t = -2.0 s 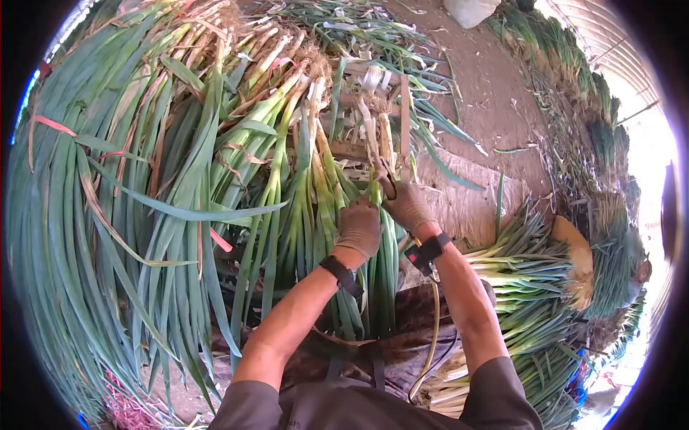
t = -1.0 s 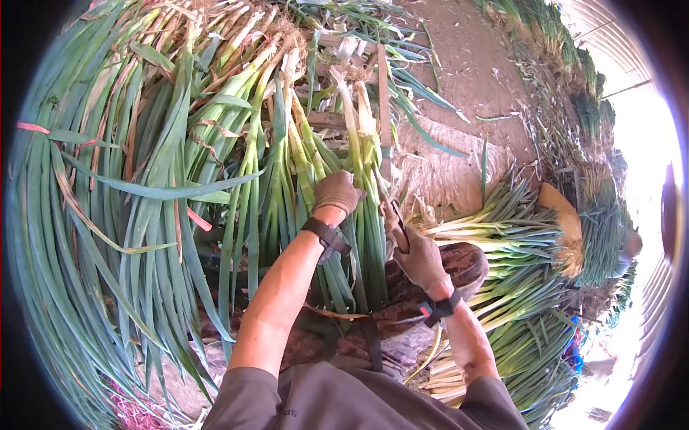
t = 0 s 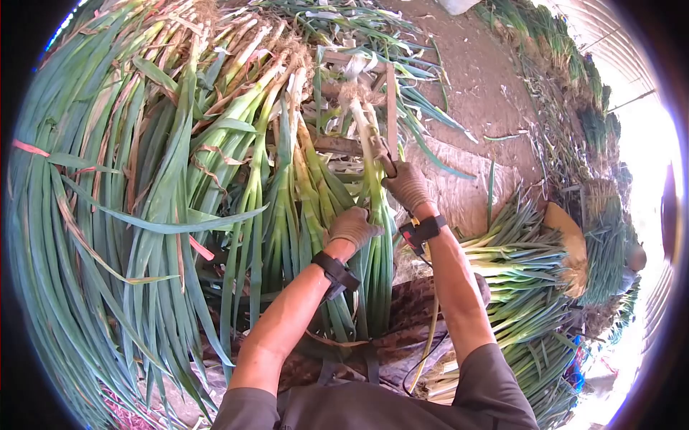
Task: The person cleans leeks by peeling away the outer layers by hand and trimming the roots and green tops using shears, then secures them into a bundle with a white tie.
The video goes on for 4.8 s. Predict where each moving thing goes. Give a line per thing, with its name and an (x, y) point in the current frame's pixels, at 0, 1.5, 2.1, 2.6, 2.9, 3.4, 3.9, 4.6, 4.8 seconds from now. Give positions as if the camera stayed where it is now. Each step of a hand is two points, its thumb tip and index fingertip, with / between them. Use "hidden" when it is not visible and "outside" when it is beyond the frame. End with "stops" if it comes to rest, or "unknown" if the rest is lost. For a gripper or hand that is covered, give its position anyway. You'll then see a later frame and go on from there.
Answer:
air nozzle tool with hose: (384, 159) (436, 258) (421, 205) (399, 242) (366, 255) (351, 225) (332, 174) (392, 218) (404, 249)
small bunch of leeks: (374, 196) (412, 235) (404, 227) (389, 209) (380, 213) stops
leek: hidden hidden hidden (333, 202) (321, 206) (317, 194) (312, 171) (358, 203) (363, 194)
left hand: (382, 231)/(364, 225) (388, 235)/(382, 228) (383, 236)/(379, 225) (387, 231)/(382, 213) (336, 240)/(329, 230) (322, 215)/(320, 204) (332, 192)/(318, 186) (360, 225)/(351, 218) (369, 206)/(366, 201)
right hand: (385, 179)/(392, 176) (436, 298)/(441, 291) (419, 240)/(426, 236) (399, 276)/(404, 262) (374, 291)/(383, 277) (361, 255)/(368, 245) (336, 196)/(347, 189) (395, 253)/(403, 245) (406, 292)/(411, 280)

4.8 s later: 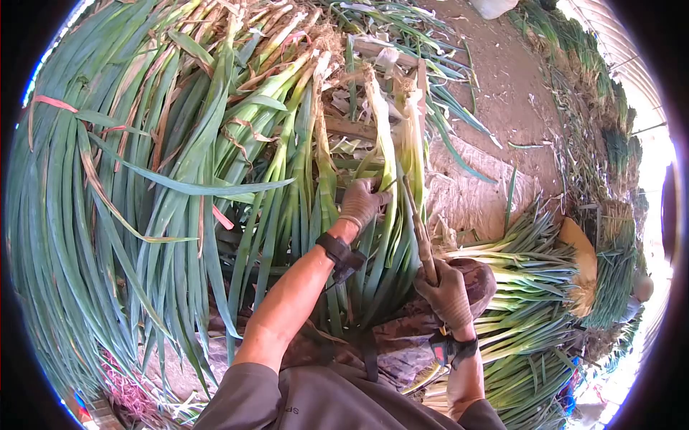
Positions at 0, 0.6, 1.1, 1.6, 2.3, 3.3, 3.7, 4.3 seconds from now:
air nozzle tool with hose: (422, 239) (413, 190) (368, 219) (374, 261) (350, 181) (394, 234) (408, 219) (361, 228)
leek: (389, 177) (389, 180) (367, 193) stops
leek: (326, 183) (326, 183) (322, 184) (339, 197) (334, 164) (360, 185) (386, 196) (354, 186)
left hand: (392, 193)/(389, 188) (390, 186)/(393, 189) (337, 210)/(316, 190) (359, 228)/(346, 212) (347, 189)/(329, 179) (368, 198)/(349, 182) (390, 226)/(377, 209) (317, 196)/(298, 184)
right hand: (419, 282)/(426, 271) (412, 224)/(420, 217) (366, 257)/(377, 237) (383, 297)/(392, 284) (360, 212)/(371, 200) (395, 271)/(402, 260) (402, 263)/(409, 252) (357, 263)/(366, 251)

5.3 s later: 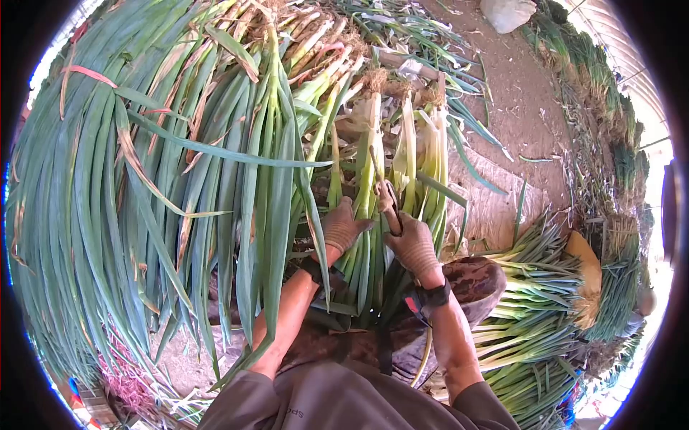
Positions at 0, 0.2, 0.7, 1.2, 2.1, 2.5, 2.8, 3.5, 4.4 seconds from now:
air nozzle tool with hose: (388, 204) (388, 178) (391, 145) (380, 222) (398, 243) (380, 262) (380, 245) (387, 181) (391, 191)
leek: (369, 188) (367, 184) (371, 181) (382, 195) stops
leek: (335, 183) (335, 183) (335, 183) (336, 170) (367, 177) (359, 190) (359, 187) (361, 181) (381, 190)
left hand: (374, 223)/(350, 211) (373, 223)/(352, 208) (375, 223)/(354, 209) (342, 190)/(329, 176) (360, 197)/(357, 180) (354, 210)/(343, 201) (357, 207)/(346, 201) (356, 212)/(350, 198) (376, 222)/(373, 212)
right hand: (388, 232)/(396, 227) (389, 206)/(397, 203) (392, 174)/(400, 171) (384, 253)/(390, 242) (394, 279)/(400, 263) (381, 292)/(390, 283) (383, 277)/(394, 268) (389, 205)/(398, 201) (385, 218)/(396, 211)

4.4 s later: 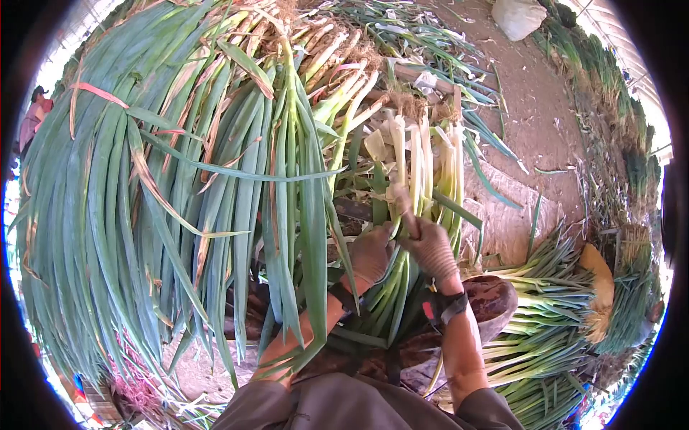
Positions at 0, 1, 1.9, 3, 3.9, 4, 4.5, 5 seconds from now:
air nozzle tool with hose: (406, 212) (387, 259) (390, 196) (389, 251) (435, 213) hidden hidden hidden
leek: (396, 210) (385, 196) (385, 196) (385, 196) hidden hidden hidden hidden
leek: (337, 156) (365, 194) (369, 196) (362, 204) hidden hidden hidden hidden
bunch of peeled leeks: hidden hidden hidden hidden (404, 215) (406, 210) (416, 200) (431, 198)
left hand: (391, 242)/(388, 232) (369, 227)/(362, 228) (373, 231)/(362, 226) (362, 227)/(353, 223) (406, 260)/(395, 249) (406, 266)/(397, 255) (395, 192)/(389, 187) (409, 224)/(402, 215)
right hand: (400, 239)/(411, 232) (387, 293)/(398, 280) (387, 223)/(397, 219) (388, 286)/(397, 273) (429, 226)/(448, 214) (402, 227)/(418, 217) (427, 200)/(437, 199) (431, 186)/(432, 182)

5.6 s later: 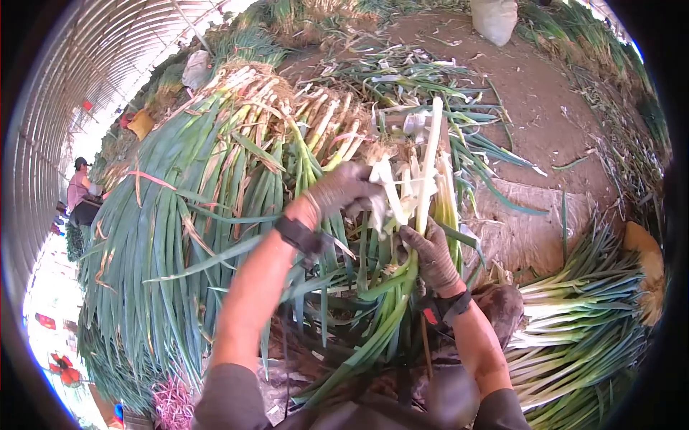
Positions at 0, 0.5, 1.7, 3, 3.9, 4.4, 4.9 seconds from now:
bunch of peeled leeks: (412, 242) (411, 246) (398, 249) (412, 258) (404, 265) (378, 263) (333, 248)
left hand: (381, 196)/(377, 194) (319, 199)/(308, 154) unknown
right hand: (405, 228)/(402, 226) (404, 230)/(399, 226) (383, 244)/(383, 241) (412, 248)/(419, 238) (399, 251)/(401, 246) (371, 257)/(374, 242) (398, 284)/(415, 261)

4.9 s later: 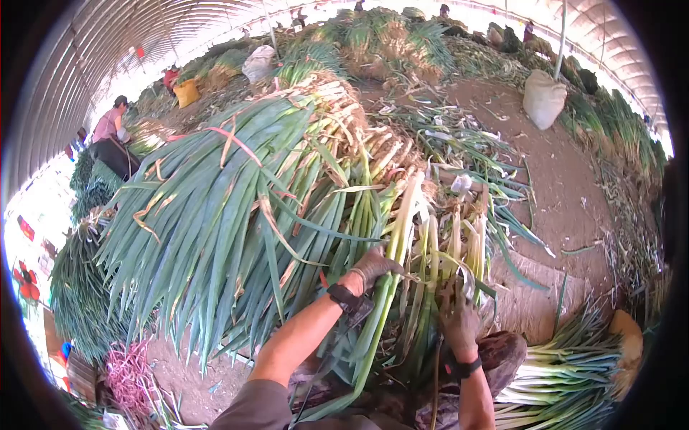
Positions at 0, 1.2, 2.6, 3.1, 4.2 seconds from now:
bunch of peeled leeks: (392, 269) (379, 291) (398, 285) (394, 279) (432, 273)
left hand: (405, 270)/(401, 258) (390, 280)/(389, 279) (406, 278)/(410, 271) (403, 277)/(406, 267) (440, 296)/(432, 281)
right hand: (434, 313)/(452, 296) (475, 351)/(482, 343) (427, 274)/(429, 269) (439, 259)/(453, 258) (420, 262)/(428, 255)

